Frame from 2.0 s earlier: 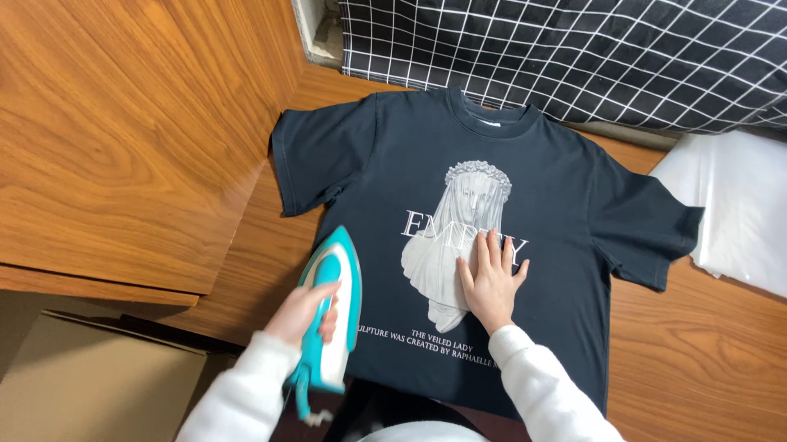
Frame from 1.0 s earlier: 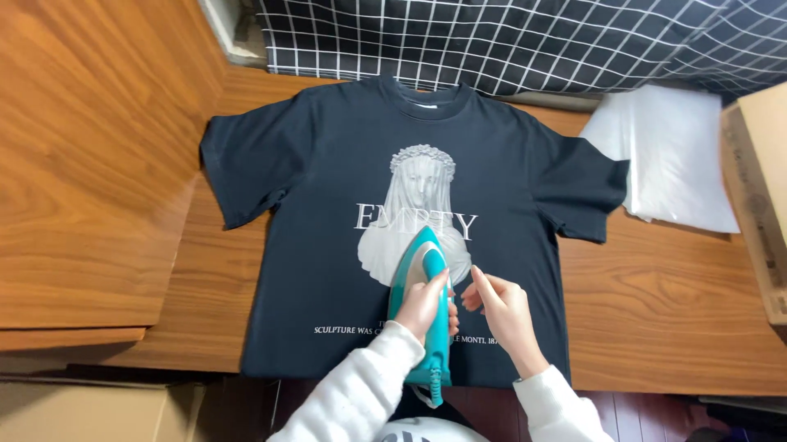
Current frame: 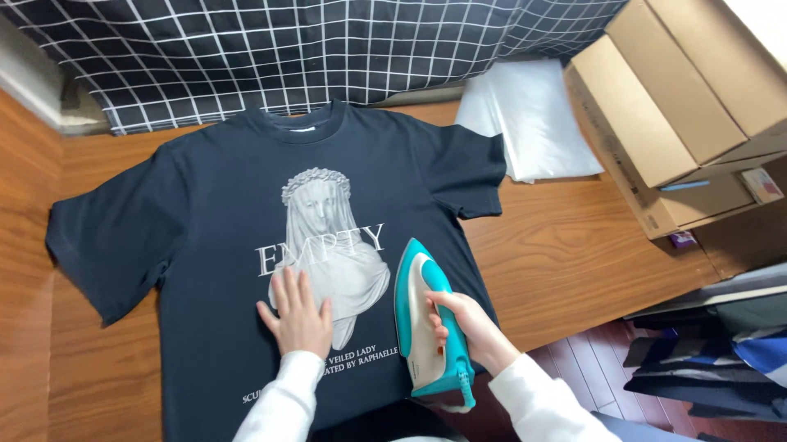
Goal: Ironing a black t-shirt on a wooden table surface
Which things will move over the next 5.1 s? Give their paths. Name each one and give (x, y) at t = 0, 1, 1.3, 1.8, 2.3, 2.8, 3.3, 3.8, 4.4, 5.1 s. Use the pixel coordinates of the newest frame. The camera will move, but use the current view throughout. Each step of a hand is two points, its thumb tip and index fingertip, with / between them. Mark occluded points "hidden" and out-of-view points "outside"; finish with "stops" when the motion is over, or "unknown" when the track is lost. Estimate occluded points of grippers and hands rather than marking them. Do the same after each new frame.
teal and white iron: (430, 319) (440, 244) (446, 247) (469, 296) (498, 334) (483, 281) (551, 341) (597, 210) (588, 242) (586, 268)
left hand: (328, 299)/(302, 271) (369, 272)/(349, 242) (368, 272)/(350, 243) (369, 276)/(351, 244) (371, 276)/(352, 246) (372, 276)/(353, 247) (391, 273)/(368, 243) (398, 269)/(378, 241) (397, 271)/(377, 242) (259, 275)/(263, 276)
right hand: (425, 293)/(430, 310) (434, 206)/(443, 231) (442, 210)/(456, 237) (467, 264)/(480, 286) (494, 312)/(500, 329) (481, 249)/(488, 267) (555, 322)/(572, 347) (583, 240)/(591, 247) (564, 272)/(571, 281) (519, 308)/(509, 312)

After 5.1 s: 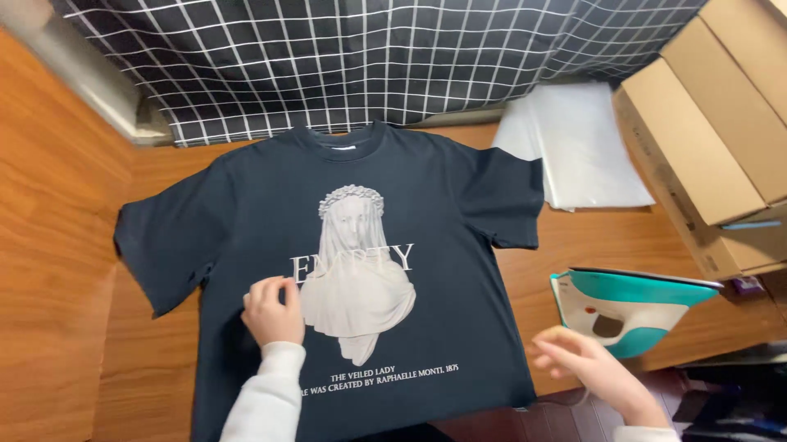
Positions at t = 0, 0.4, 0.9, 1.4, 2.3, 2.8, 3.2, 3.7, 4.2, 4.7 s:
teal and white iron: (625, 309) (625, 309) (625, 309) (625, 309) (625, 309) (625, 309) (625, 309) (625, 309) (623, 310) (606, 340)
black printed t-shirt: (353, 273) (351, 274) (348, 272) (353, 269) (347, 261) stops
left hand: (285, 282)/(289, 284) (204, 320)/(186, 329) (221, 314)/(212, 328) (205, 240)/(197, 246) (192, 272)/(190, 283) (243, 266)/(210, 248) (372, 311)/(358, 276) (421, 292)/(414, 256) (428, 285)/(418, 253) (427, 284)/(417, 253)
right hand: (541, 344)/(531, 346) (485, 276)/(505, 272) (483, 273)/(497, 264) (474, 195)/(486, 187) (480, 262)/(493, 249) (494, 272)/(508, 253) (450, 313)/(462, 282) (634, 366)/(704, 360) (596, 320)/(598, 329) (619, 344)/(613, 356)

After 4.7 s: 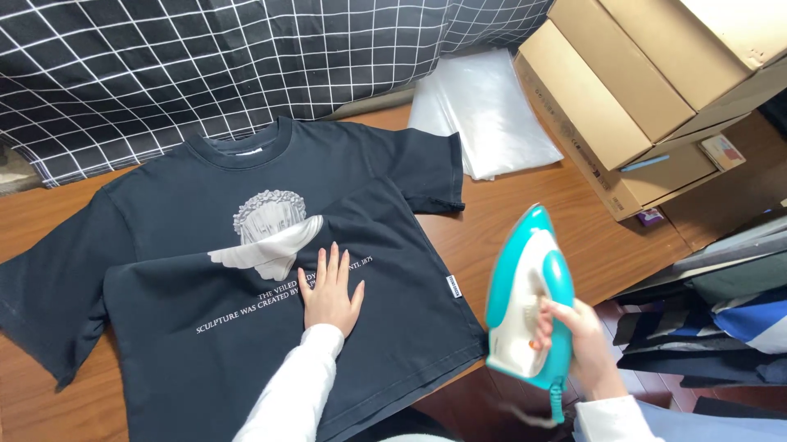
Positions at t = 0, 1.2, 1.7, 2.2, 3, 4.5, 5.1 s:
teal and white iron: (531, 301) (431, 300) (466, 347) (416, 279) (412, 284) (419, 299) (460, 365)
left hand: (363, 283)/(347, 253) (359, 282)/(346, 252) (359, 283)/(344, 252) (330, 319)/(310, 287) stops
right hand: (544, 302)/(541, 313) (428, 272)/(434, 289) (462, 314)/(485, 343) (406, 240)/(421, 262) (400, 246)/(410, 264) (415, 260)/(421, 277) (455, 332)/(462, 349)

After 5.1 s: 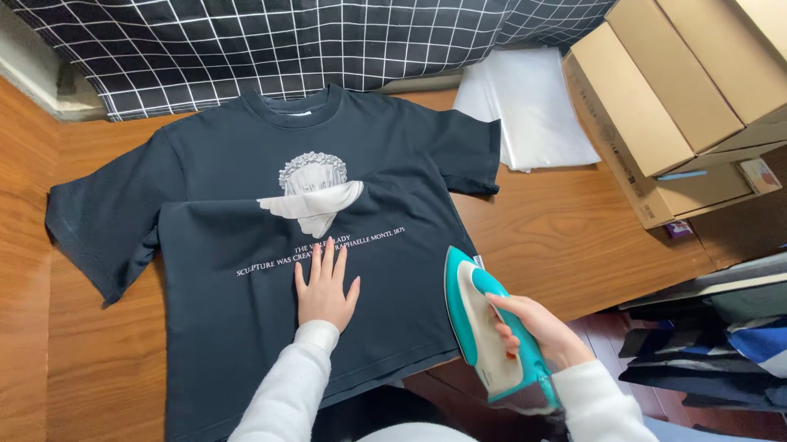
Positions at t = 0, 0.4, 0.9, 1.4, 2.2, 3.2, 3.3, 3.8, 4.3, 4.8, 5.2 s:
teal and white iron: (489, 327) (456, 264) (466, 296) (475, 308) (467, 311) (466, 327) (450, 304) (445, 325) (399, 267) (413, 307) (392, 289)
left hand: (358, 278)/(345, 248) (358, 279)/(346, 248) (357, 279)/(345, 248) (356, 280)/(344, 249) (357, 281)/(342, 248) (356, 281)/(344, 249) (356, 281)/(344, 249) (356, 281)/(342, 249) (356, 279)/(344, 249) (354, 279)/(344, 251) (378, 258)/(373, 281)
right hand: (485, 298)/(490, 316) (451, 227)/(456, 245) (460, 266)/(468, 286) (475, 279)/(481, 297) (467, 283)/(484, 306) (464, 301)/(472, 318) (445, 281)/(452, 297) (443, 299)/(459, 321) (395, 237)/(406, 257) (408, 281)/(416, 304) (407, 248)/(402, 273)

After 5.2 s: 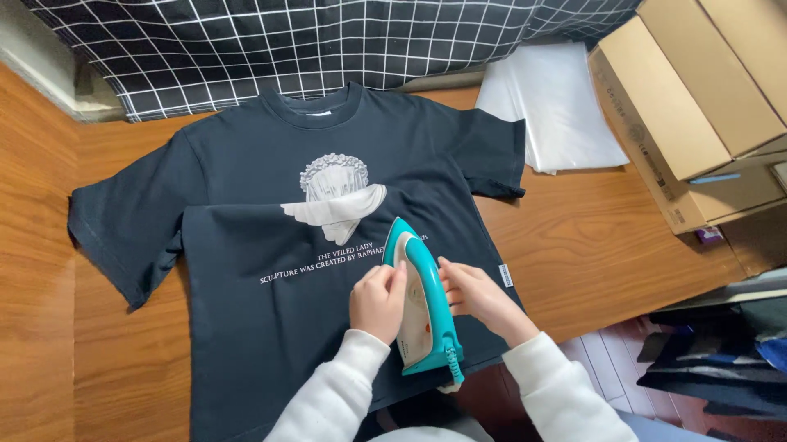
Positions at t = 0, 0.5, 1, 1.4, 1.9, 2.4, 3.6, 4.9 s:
teal and white iron: (421, 298) (429, 293) (424, 360) (404, 267) (311, 300) (404, 241) (420, 232) (405, 245)
left hand: (405, 266)/(399, 289) (445, 250)/(449, 269) (433, 335)/(432, 358) (439, 255)/(420, 274) (334, 282)/(304, 304) (430, 239)/(402, 249) (451, 221)/(421, 229) (432, 242)/(404, 251)
right hand: (438, 258)/(431, 282) (422, 212)/(420, 190) (421, 217)/(420, 191) (449, 214)/(441, 195) (458, 223)/(462, 202) (475, 223)/(483, 203) (471, 266)/(491, 227) (470, 265)/(491, 230)

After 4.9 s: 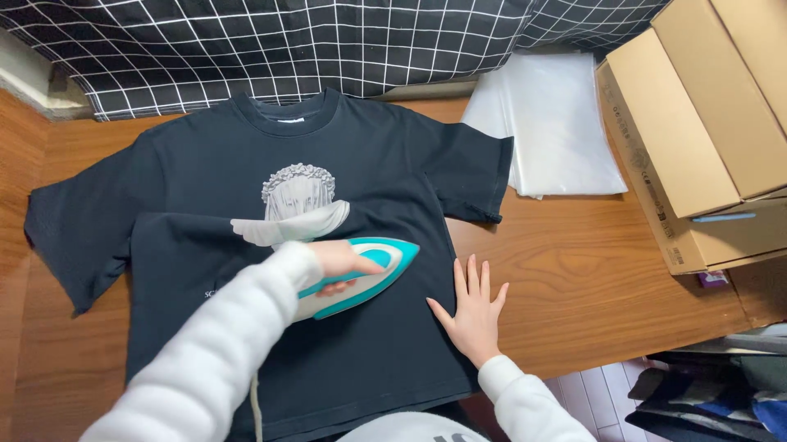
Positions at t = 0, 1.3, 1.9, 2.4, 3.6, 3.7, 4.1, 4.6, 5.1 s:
teal and white iron: (350, 276) (298, 290) (279, 297) (120, 381) (162, 344) (155, 348) (97, 394) outside (146, 397)
left hand: (380, 275)/(349, 282) (329, 272)/(290, 285) (308, 292)/(276, 306) (156, 350)/(120, 384) (196, 315)/(165, 342) (185, 318)/(156, 342) (121, 352)/(99, 388) (101, 403)/outside (120, 339)/(133, 372)
right hand: (428, 298)/(456, 261) (429, 300)/(454, 262) (370, 263)/(385, 232) (354, 260)/(370, 227) (321, 264)/(339, 228) (321, 264)/(339, 229) (320, 264)/(340, 230) (322, 266)/(340, 231) (259, 311)/(267, 266)

